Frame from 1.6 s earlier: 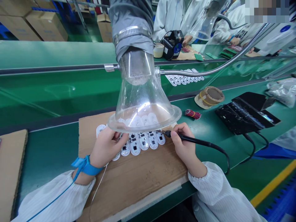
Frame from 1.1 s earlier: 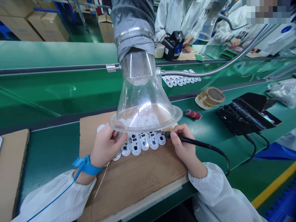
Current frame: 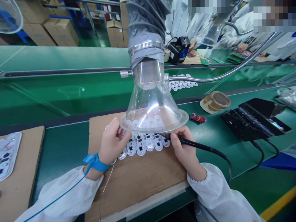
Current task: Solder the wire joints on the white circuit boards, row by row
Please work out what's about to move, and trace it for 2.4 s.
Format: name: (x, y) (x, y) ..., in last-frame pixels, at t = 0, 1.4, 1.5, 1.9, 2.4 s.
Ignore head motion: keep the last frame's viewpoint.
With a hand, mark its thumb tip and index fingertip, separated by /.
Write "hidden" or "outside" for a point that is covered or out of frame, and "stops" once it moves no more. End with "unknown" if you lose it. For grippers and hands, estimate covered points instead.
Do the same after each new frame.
black soldering iron: (182, 140) (175, 140) (175, 140) (174, 142) (170, 143)
left hand: (127, 128)/(123, 133) (128, 131)/(126, 136) (129, 131)/(126, 136) (125, 129)/(118, 138) (127, 129)/(126, 134)
right hand: (170, 133)/(173, 137) (161, 135)/(164, 137) (161, 135)/(164, 137) (161, 136)/(163, 139) (155, 139)/(159, 140)

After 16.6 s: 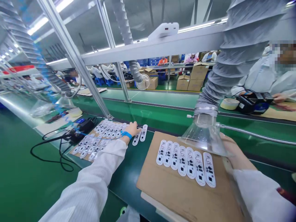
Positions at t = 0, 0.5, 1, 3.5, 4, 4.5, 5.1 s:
black soldering iron: hidden hidden hidden (250, 181) (221, 187) (215, 185) (216, 185)
white oval circuit board: hidden (174, 180) (129, 147) stops
white oval circuit board: hidden (186, 201) (131, 163) (133, 157) stops
left hand: (141, 130)/(139, 127) (123, 149)/(121, 158) (119, 175)/(117, 180) unknown

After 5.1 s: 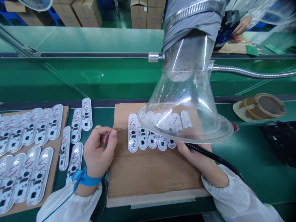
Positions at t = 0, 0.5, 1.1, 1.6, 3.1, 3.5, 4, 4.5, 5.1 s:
black soldering iron: (191, 146) (188, 145) (188, 144) (188, 144) (177, 145) (179, 144) (174, 144) (174, 144) (170, 146)
thin solder wire: (117, 129) (117, 129) (117, 129) (119, 130) (117, 128) (114, 127) (115, 127) (115, 127) (111, 128)
left hand: (114, 131)/(114, 133) (113, 130)/(114, 133) (113, 131)/(114, 133) (116, 131)/(117, 133) (113, 129)/(114, 133) (109, 128)/(110, 132) (110, 129)/(112, 133) (111, 129)/(112, 133) (105, 128)/(106, 133)
right hand: (175, 138)/(175, 139) (173, 138)/(173, 139) (172, 137)/(172, 139) (172, 137)/(172, 139) (164, 137)/(165, 138) (167, 136)/(167, 139) (161, 138)/(161, 139) (161, 137)/(161, 139) (158, 138)/(158, 139)

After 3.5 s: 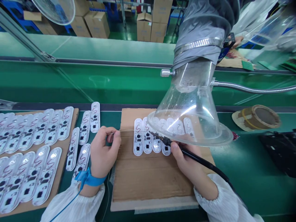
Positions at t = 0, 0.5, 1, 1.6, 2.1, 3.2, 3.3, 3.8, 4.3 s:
black soldering iron: (182, 149) (178, 149) (177, 150) (174, 151) (171, 151) (168, 151) (168, 151) (178, 151) (203, 168)
thin solder wire: (121, 131) (122, 131) (122, 131) (119, 131) (120, 131) (120, 131) (120, 131) (119, 131) (142, 148)
left hand: (117, 131)/(117, 135) (118, 132)/(119, 136) (118, 132)/(119, 136) (113, 131)/(114, 136) (116, 131)/(117, 136) (115, 131)/(115, 136) (116, 131)/(116, 137) (114, 131)/(116, 136) (138, 147)/(140, 149)
right hand: (171, 142)/(171, 144) (165, 143)/(165, 144) (165, 142)/(165, 144) (163, 143)/(162, 144) (159, 144)/(160, 145) (154, 144)/(156, 146) (154, 144)/(156, 146) (164, 143)/(165, 143) (188, 163)/(194, 158)

